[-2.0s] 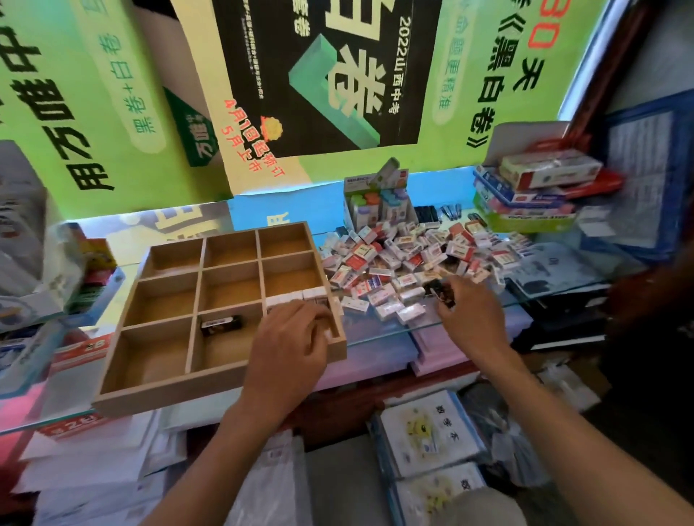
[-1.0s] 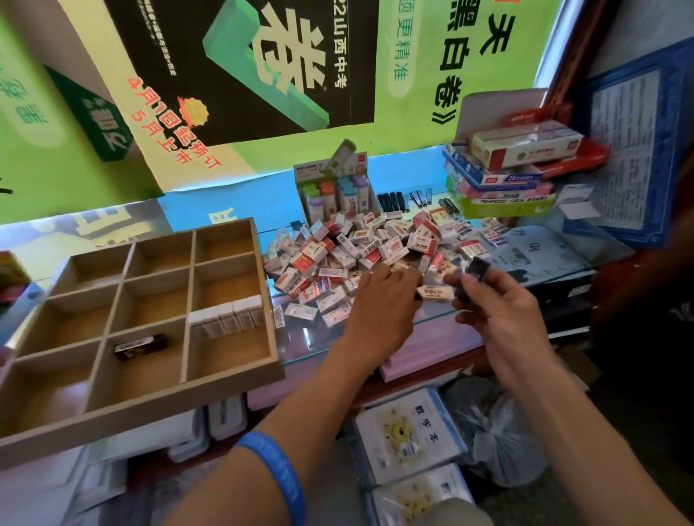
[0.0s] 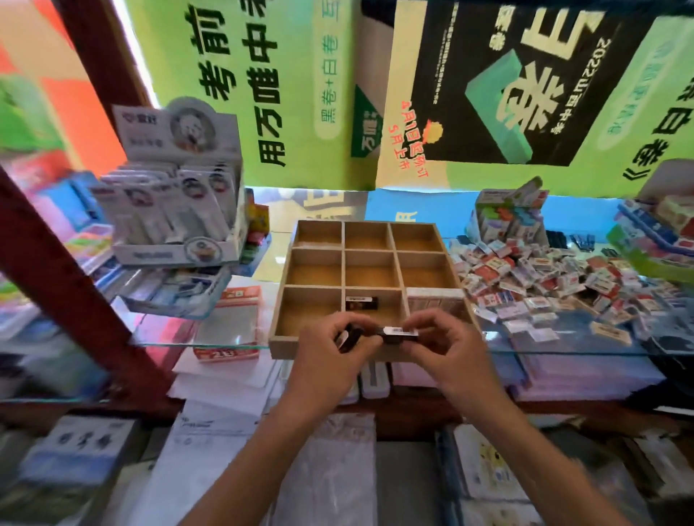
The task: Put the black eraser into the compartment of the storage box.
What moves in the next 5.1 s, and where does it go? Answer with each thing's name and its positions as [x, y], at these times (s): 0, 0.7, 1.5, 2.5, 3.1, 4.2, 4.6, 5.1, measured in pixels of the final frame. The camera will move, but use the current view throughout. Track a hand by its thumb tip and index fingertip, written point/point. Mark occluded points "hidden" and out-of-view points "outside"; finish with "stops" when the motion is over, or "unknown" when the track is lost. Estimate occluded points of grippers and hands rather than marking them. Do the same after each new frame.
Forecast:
black eraser: [399, 334] [390, 302] [371, 303] [357, 304] [371, 306] [365, 309] [366, 308] [365, 321]
black eraser: [348, 337] [332, 292] [335, 303] [332, 290] [364, 311] [364, 316] [366, 315] [364, 329]
left hand: [378, 335]/[382, 323] [343, 290]/[350, 278] [366, 308]/[369, 285] [341, 289]/[347, 280] [371, 306]/[366, 297] [357, 305]/[357, 298] [356, 299]/[357, 295] [352, 299]/[357, 288]
right hand: [401, 342]/[401, 327] [385, 304]/[384, 299] [365, 283]/[368, 282] [364, 292]/[376, 288] [405, 292]/[415, 296] [370, 308]/[367, 303] [366, 308]/[367, 305] [370, 322]/[363, 314]

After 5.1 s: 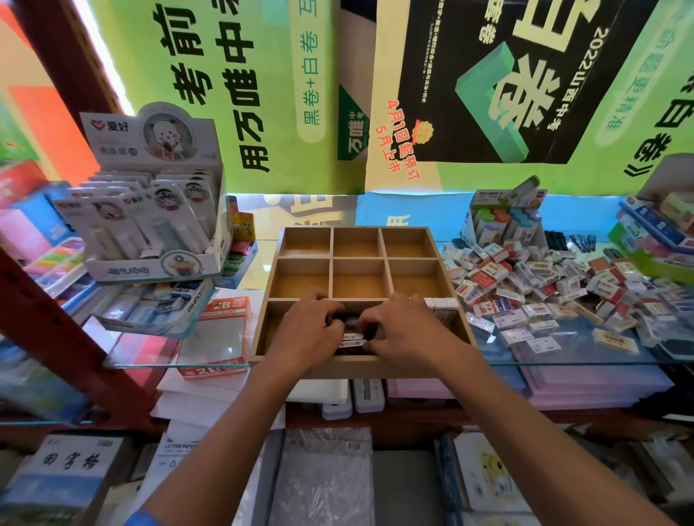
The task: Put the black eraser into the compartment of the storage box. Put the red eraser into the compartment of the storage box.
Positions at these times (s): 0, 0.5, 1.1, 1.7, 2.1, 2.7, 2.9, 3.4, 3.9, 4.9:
black eraser: [352, 344] [360, 333] [369, 320] [351, 350] [350, 350] [346, 348] [345, 348] [348, 341] stops
left hand: [339, 312]/[345, 299] [326, 324]/[337, 296] [326, 324]/[337, 296] [328, 327]/[345, 321] [327, 329]/[342, 321] [326, 333]/[338, 306] [328, 333]/[339, 303] [328, 332]/[338, 304] [329, 331]/[342, 302] [478, 235]/[476, 229]
right hand: [358, 337]/[351, 328] [346, 335]/[349, 320] [370, 326]/[368, 321] [355, 321]/[352, 314] [354, 326]/[345, 315] [347, 342]/[353, 329] [343, 340]/[353, 328] [353, 339]/[362, 319] [359, 335]/[365, 317] [574, 346]/[568, 345]

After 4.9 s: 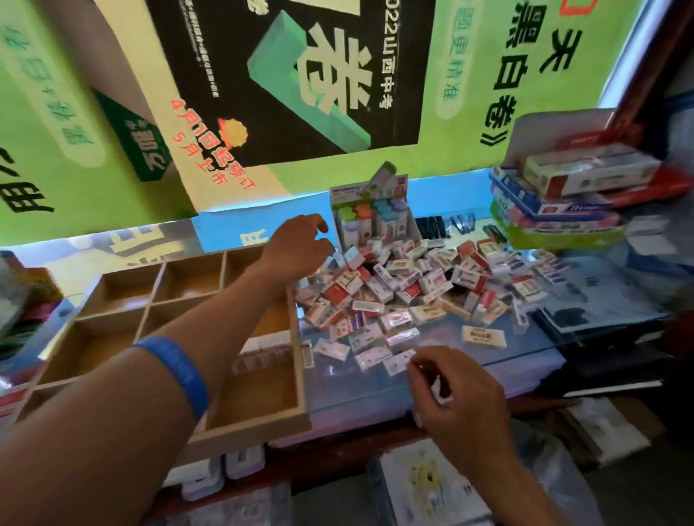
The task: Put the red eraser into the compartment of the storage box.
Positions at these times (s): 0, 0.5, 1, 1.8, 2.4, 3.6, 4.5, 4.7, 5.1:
red and white eraser: hidden hidden [483, 309] [539, 281] [429, 297] outside [6, 431] [6, 437] [15, 428]
red and white eraser: hidden hidden hidden hidden [365, 290] outside outside outside outside
left hand: [323, 242]/[325, 233] [422, 287]/[425, 270] [439, 282]/[424, 267] [478, 293]/[469, 259] [379, 291]/[370, 281] outside outside outside outside
right hand: [415, 365]/[412, 363] [497, 298]/[510, 284] [466, 318]/[474, 288] [539, 286]/[544, 278] [424, 299]/[422, 285] [26, 429]/[7, 411] [17, 436]/[16, 412] [13, 427]/[23, 406] outside

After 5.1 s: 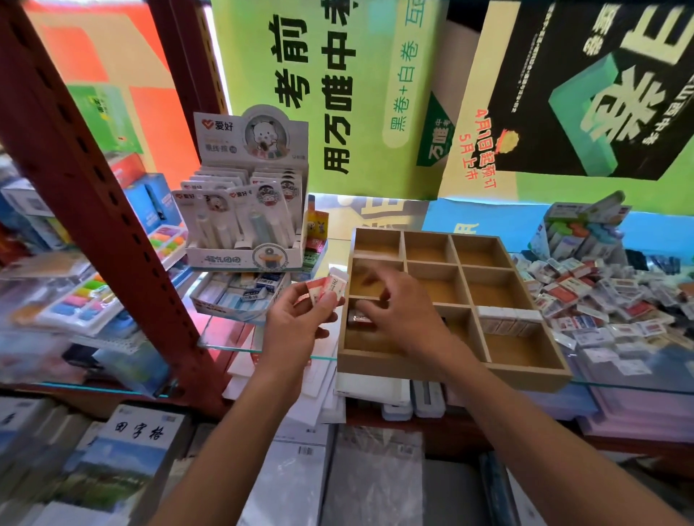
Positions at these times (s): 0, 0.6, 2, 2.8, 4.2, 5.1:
red and white eraser: [335, 285] [406, 298] [382, 326] hidden [384, 316] [384, 316]
red and white eraser: [318, 290] [327, 287] [356, 308] [361, 326] stops
left hand: [331, 291]/[329, 280] [332, 288]/[335, 279] [354, 306]/[356, 290] [361, 320]/[364, 311] [588, 309]/[579, 289] [571, 295]/[574, 281]
right hand: [355, 302]/[358, 259] [401, 291]/[390, 279] [377, 324]/[381, 315] [373, 330]/[369, 324] outside [581, 277]/[581, 272]

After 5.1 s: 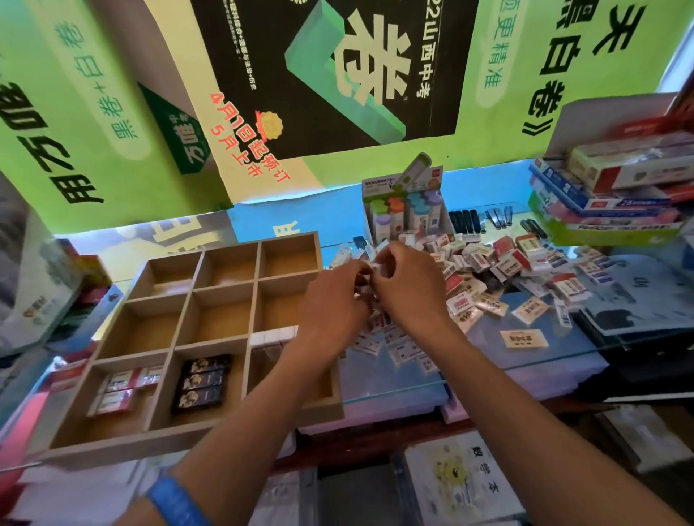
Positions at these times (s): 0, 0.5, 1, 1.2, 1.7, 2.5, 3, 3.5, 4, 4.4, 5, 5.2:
red and white eraser: hidden hidden [367, 240] [342, 254] [285, 291] outside [98, 418] [95, 414] [48, 436] stops
red and white eraser: hidden hidden [397, 249] [391, 247] [386, 245] [101, 380] [93, 384] [87, 387] [81, 390] [78, 390] [49, 388] [65, 396]
red and white eraser: hidden hidden [349, 258] [324, 273] [277, 298] outside [50, 400] [62, 402] [45, 412] [42, 422] [9, 428] [7, 425]
left hand: [371, 288]/[373, 271] [394, 233]/[380, 242] [372, 224]/[370, 241] [341, 251]/[359, 250] [305, 269]/[310, 271] [43, 387]/[50, 373] [89, 404]/[79, 386] [100, 409]/[89, 383] [85, 408]/[80, 383] [85, 409]/[84, 386] [61, 408]/[57, 399] [48, 423]/[42, 404]
right hand: [375, 265]/[376, 259] [465, 257]/[472, 259] [428, 235]/[427, 225] [391, 251]/[385, 233] [373, 254]/[377, 242] [60, 395]/[51, 356] [112, 411]/[131, 380] [107, 409]/[127, 387] [86, 385]/[64, 367] [79, 390]/[93, 363] [41, 405]/[58, 376] [56, 417]/[67, 389]

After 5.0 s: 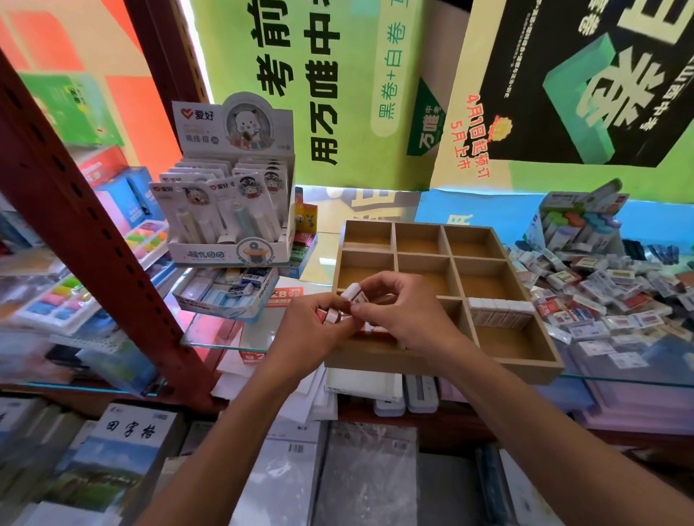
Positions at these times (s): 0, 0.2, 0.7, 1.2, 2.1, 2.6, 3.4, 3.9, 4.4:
red and white eraser: [355, 295] [357, 305] [346, 331] hidden hidden hidden [348, 338] stops
red and white eraser: [329, 316] [323, 314] [302, 321] [353, 314] [366, 290] [374, 311] [370, 338] stops
left hand: [365, 311]/[362, 304] [349, 320]/[348, 305] [305, 314]/[315, 293] [353, 303]/[359, 283] [378, 309]/[367, 301] [377, 303]/[376, 294] [321, 306]/[341, 289] stops
right hand: [349, 305]/[352, 289] [352, 318]/[350, 301] [346, 328]/[339, 322] [352, 331]/[344, 286] [366, 298]/[372, 283] [369, 290]/[386, 272] [367, 330]/[355, 319] [369, 337]/[357, 324] [376, 339]/[355, 334]

